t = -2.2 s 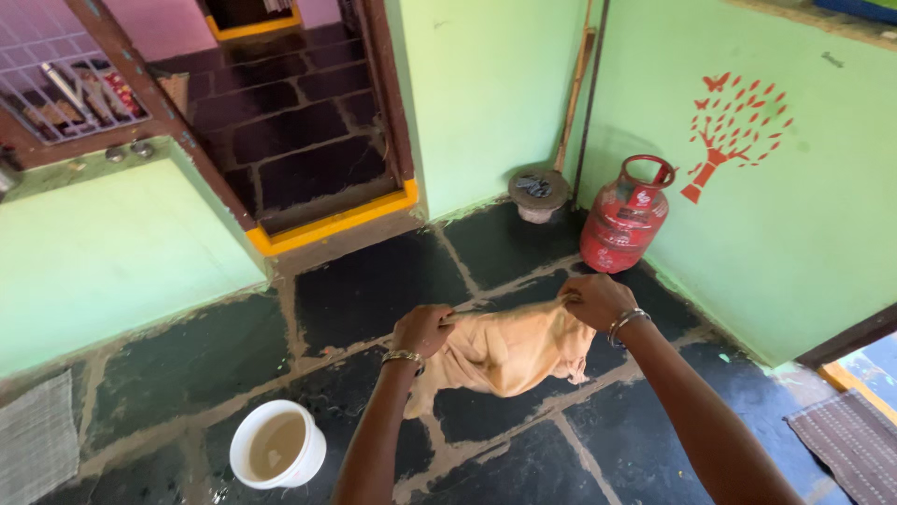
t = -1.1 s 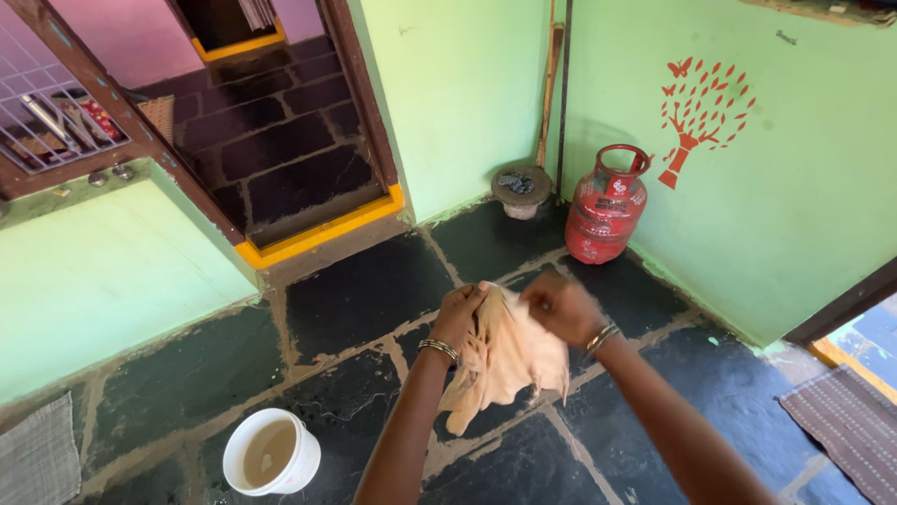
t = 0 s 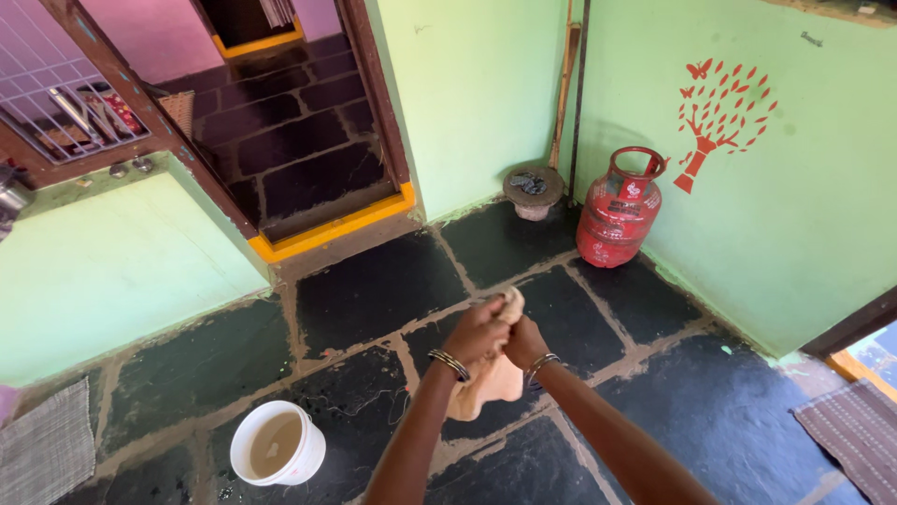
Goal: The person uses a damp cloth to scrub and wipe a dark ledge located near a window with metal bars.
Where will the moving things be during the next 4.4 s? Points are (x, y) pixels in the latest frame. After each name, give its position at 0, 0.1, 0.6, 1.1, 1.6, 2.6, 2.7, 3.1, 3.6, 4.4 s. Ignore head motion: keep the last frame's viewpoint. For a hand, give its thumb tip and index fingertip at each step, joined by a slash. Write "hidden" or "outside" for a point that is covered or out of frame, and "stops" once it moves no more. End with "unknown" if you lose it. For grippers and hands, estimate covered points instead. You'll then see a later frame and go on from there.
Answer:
peach cleaning cloth: (491, 368) (505, 348) (531, 356) (528, 381) (527, 374) (628, 407) (640, 408) (644, 417) (607, 410) (629, 426)
left hand: (506, 329)/(515, 304) (524, 337)/(527, 322) (561, 341)/(562, 321) (554, 340)/(548, 328) (539, 353)/(522, 335) (648, 358)/(631, 362) (649, 360)/(630, 363) (580, 349)/(573, 363) (601, 358)/(592, 368) (599, 376)/(584, 366)
right hand: (495, 334)/(493, 326) (507, 305)/(493, 313) (535, 306)/(504, 302) (530, 319)/(509, 315) (523, 330)/(509, 334) (635, 378)/(616, 366) (649, 374)/(634, 363) (725, 354)/(725, 366) (662, 401)/(647, 388) (623, 374)/(614, 358)

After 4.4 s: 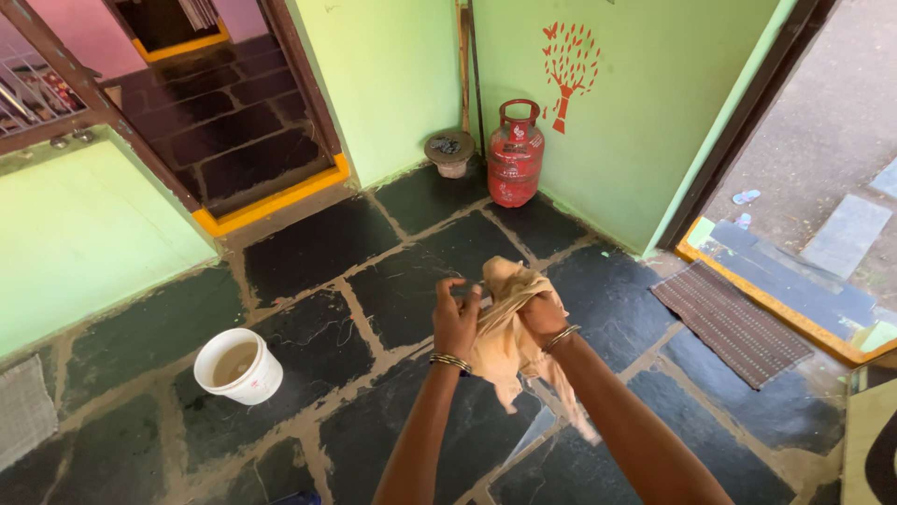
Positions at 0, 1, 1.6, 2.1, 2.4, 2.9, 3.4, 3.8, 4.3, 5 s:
peach cleaning cloth: (512, 337) (530, 362) (593, 367) (631, 368) (699, 376) (791, 355) (821, 352) (761, 357) (784, 396) (821, 395)
floral-patterned wooden door: (875, 442) (875, 442) (875, 442) (875, 442) (875, 442) (875, 442) (875, 442) outside outside (843, 125)
left hand: (477, 292)/(466, 285) (401, 340)/(383, 339) (569, 333)/(553, 317) (618, 327)/(589, 311) (683, 324)/(675, 281) (803, 323)/(778, 309) (882, 299)/(859, 287) (871, 327)/(843, 312) (815, 389)/(809, 387) (887, 363)/(894, 363)
right hand: (512, 295)/(506, 282) (538, 308)/(538, 309) (598, 332)/(604, 323) (703, 329)/(707, 324) (720, 315)/(717, 303) outside outside outside outside (894, 342)/outside

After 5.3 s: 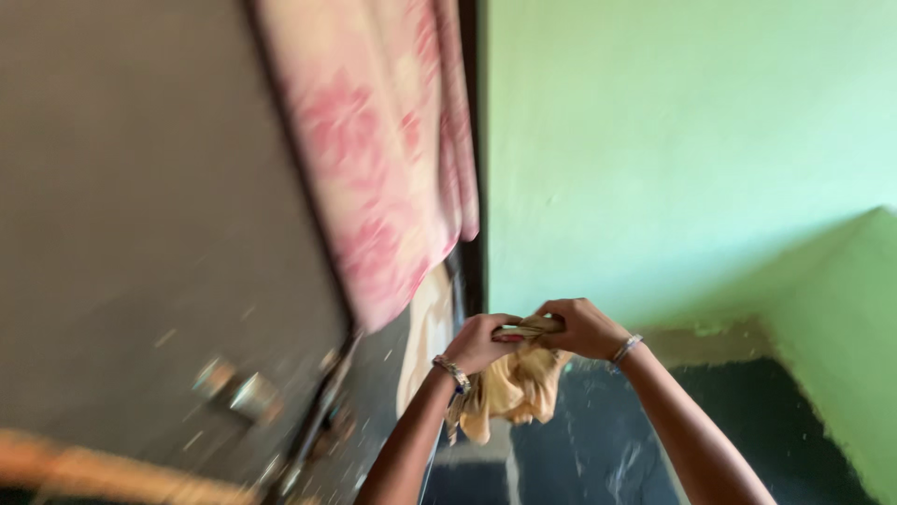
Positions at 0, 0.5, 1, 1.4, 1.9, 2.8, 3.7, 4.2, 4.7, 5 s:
peach cleaning cloth: (513, 382) (595, 323) (726, 371) outside outside outside outside outside outside outside
left hand: (526, 344)/(523, 326) (542, 267)/(551, 261) (691, 282)/(703, 280) outside outside outside outside outside/(894, 273) outside/(883, 278) outside/(884, 279)
right hand: (539, 341)/(536, 322) (668, 296)/(674, 271) (893, 392)/(885, 396) outside outside outside outside outside outside outside

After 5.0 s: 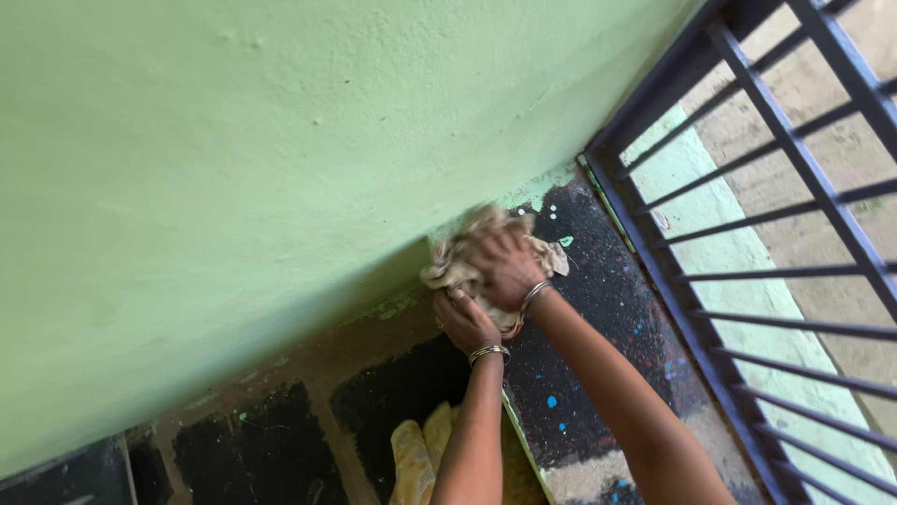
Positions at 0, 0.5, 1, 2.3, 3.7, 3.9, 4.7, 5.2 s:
peach cleaning cloth: (493, 267) (570, 309) (652, 479) (644, 491) (609, 319) (598, 358) (566, 391) (553, 267)
left hand: (459, 288)/(443, 281) (537, 315)/(529, 284) (612, 441)/(628, 421) (584, 398)/(585, 383) (568, 359)/(573, 322) (563, 366)/(559, 335) (503, 304)/(505, 284) (506, 313)/(494, 283)
right hand: (480, 275)/(462, 247) (560, 318)/(569, 287) (651, 496)/(684, 480) outside (579, 310)/(603, 279) (570, 381)/(580, 346) (512, 406)/(517, 340) (505, 262)/(517, 223)

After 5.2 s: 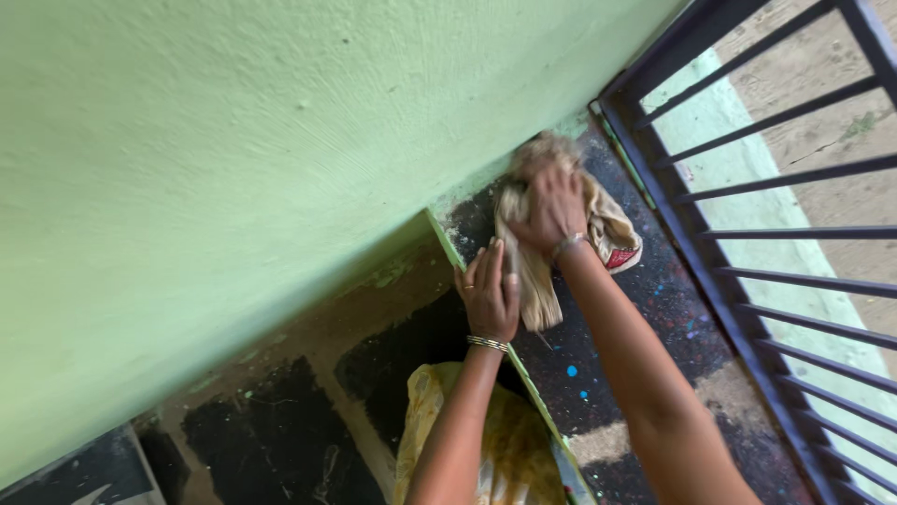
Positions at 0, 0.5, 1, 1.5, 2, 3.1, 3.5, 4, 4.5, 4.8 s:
peach cleaning cloth: (561, 224) (562, 196) (595, 364) outside outside outside (676, 478) outside (671, 437) (643, 328)
left hand: (512, 276)/(499, 245) (523, 272)/(492, 238) (589, 425)/(570, 368) outside (566, 485)/(570, 460) (691, 494)/(685, 485) (605, 394)/(594, 398) (589, 431)/(592, 420) (551, 325)/(545, 297) (559, 303)/(549, 275)
right hand: (508, 222)/(521, 179) (506, 180)/(535, 143) (570, 399)/(596, 357) outside outside outside (694, 501)/(696, 480) outside (642, 442)/(693, 415) (608, 341)/(622, 305)

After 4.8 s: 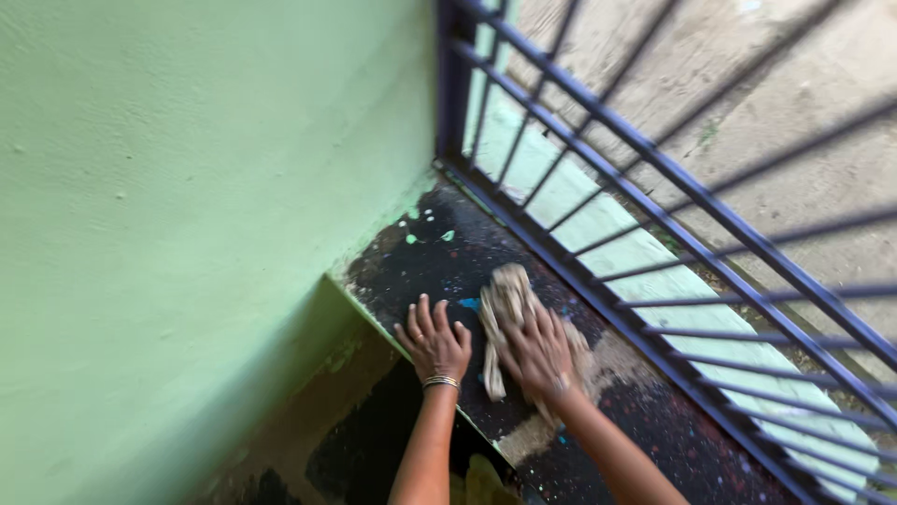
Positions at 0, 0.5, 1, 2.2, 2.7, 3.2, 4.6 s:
peach cleaning cloth: (524, 328) (458, 208) (479, 315) (415, 241) (559, 327) (494, 248) (577, 357)
left hand: (456, 330)/(441, 308) (464, 317)/(447, 297) (441, 324)/(412, 304) (439, 315)/(414, 292) (451, 324)/(441, 300) (455, 318)/(443, 297) (450, 330)/(439, 308)
right hand: (500, 348)/(502, 314) (438, 219)/(434, 194) (464, 349)/(454, 311) (409, 253)/(410, 232) (553, 361)/(563, 335) (473, 257)/(481, 232) (565, 390)/(575, 372)

